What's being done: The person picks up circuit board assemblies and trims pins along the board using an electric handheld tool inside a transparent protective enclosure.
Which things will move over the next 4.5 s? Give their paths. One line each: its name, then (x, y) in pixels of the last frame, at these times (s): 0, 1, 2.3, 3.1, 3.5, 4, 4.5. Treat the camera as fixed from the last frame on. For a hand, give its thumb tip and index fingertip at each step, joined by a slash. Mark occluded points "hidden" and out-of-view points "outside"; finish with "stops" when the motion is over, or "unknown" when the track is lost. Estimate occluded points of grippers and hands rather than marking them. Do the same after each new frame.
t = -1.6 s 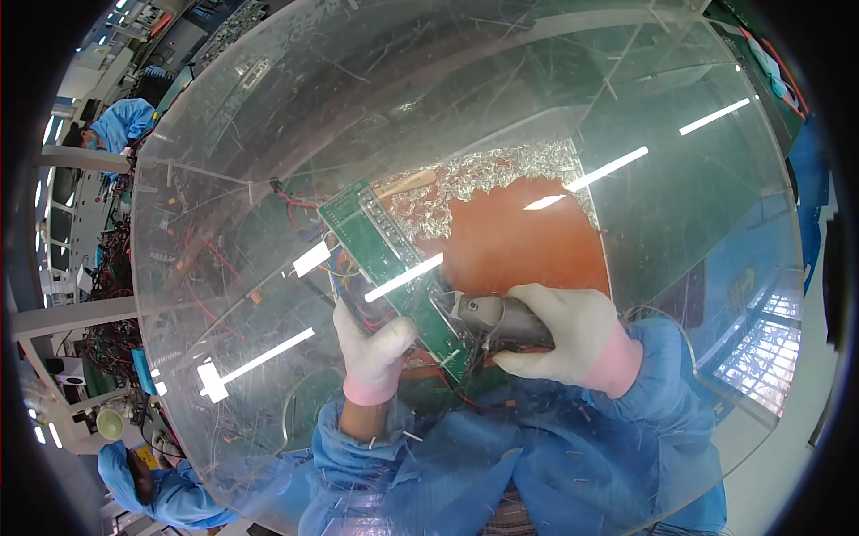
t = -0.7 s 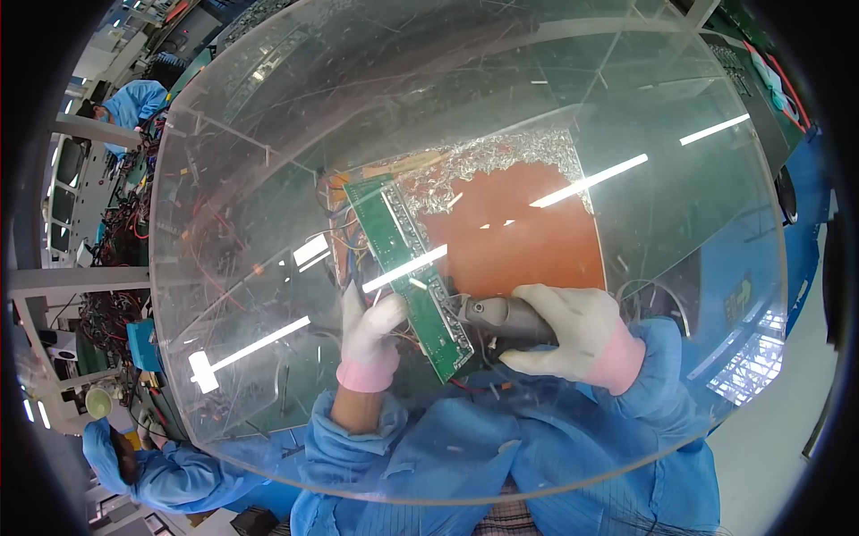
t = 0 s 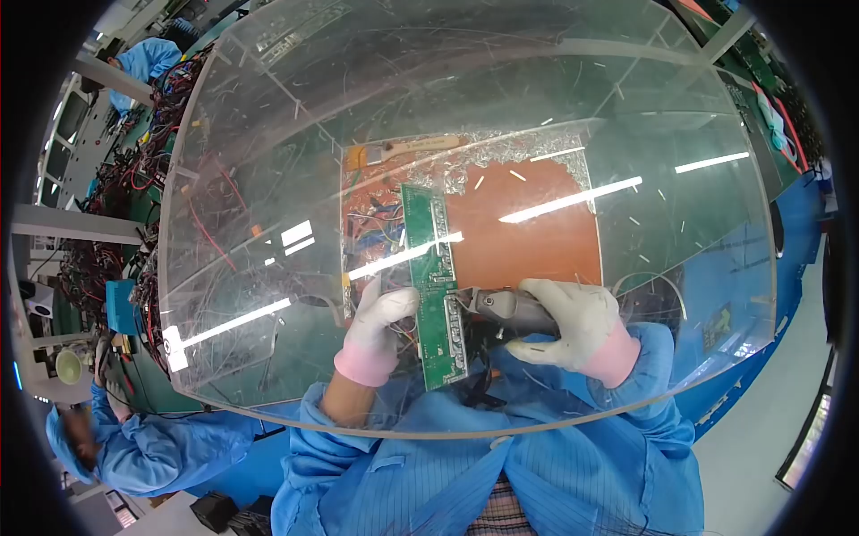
green circuit board with wires: (434, 287) (445, 241) (439, 217) (442, 249) (446, 252) stops
gray handheld pin cutter: (519, 311) (522, 275) (522, 278) (515, 267) stops
left hand: (411, 299)/(420, 261) (413, 252)/(429, 223) (441, 245)/(434, 205) (416, 269)/(428, 226) (420, 273)/(440, 228) (416, 272)/(433, 232) (441, 269)/(434, 216)
right hand: (519, 343)/(527, 285) (532, 306)/(542, 252) (521, 318)/(532, 264) (522, 304)/(530, 248) (525, 306)/(532, 249) unknown

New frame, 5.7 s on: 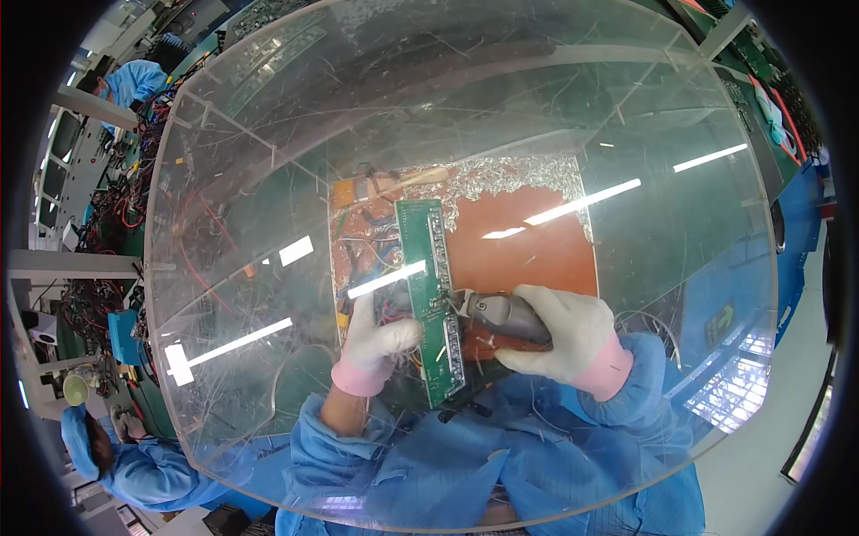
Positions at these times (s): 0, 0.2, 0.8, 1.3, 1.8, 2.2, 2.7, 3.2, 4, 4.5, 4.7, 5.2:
green circuit board with wires: (431, 303) (430, 301) (434, 298) (431, 298) (429, 303) (431, 303) (432, 308) (432, 324) (436, 387) (437, 391) (439, 391) (446, 389)
gray handheld pin cutter: (509, 313) (509, 311) (504, 313) (503, 316) (505, 313) (504, 314) (508, 314) (519, 309) (519, 378) (518, 388) (516, 389) (506, 391)
left hand: (429, 337)/(418, 272) (427, 338)/(419, 269) (432, 341)/(419, 280) (438, 339)/(418, 287) (435, 347)/(420, 285) (435, 345)/(417, 284) (435, 353)/(418, 284) (413, 351)/(433, 306) (413, 402)/(427, 369) (433, 416)/(423, 366) (443, 420)/(420, 360) (447, 425)/(423, 354)

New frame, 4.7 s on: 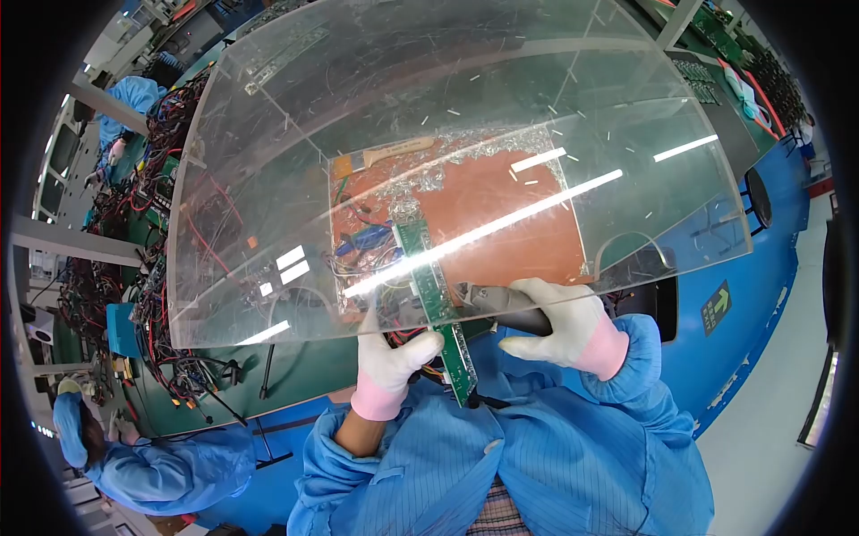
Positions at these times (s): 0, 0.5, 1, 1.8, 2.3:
green circuit board with wires: (435, 311) (442, 311) (441, 312) (444, 296) (447, 278)
gray handheld pin cutter: (510, 307) (499, 303) (500, 289) (494, 282) (501, 265)
left hand: (440, 336)/(415, 287) (444, 344)/(418, 282) (430, 333)/(427, 278) (433, 306)/(429, 266) (433, 286)/(436, 252)
right hand: (511, 344)/(517, 287) (502, 339)/(510, 278) (511, 316)/(517, 260) (508, 308)/(510, 257) (509, 303)/(513, 246)

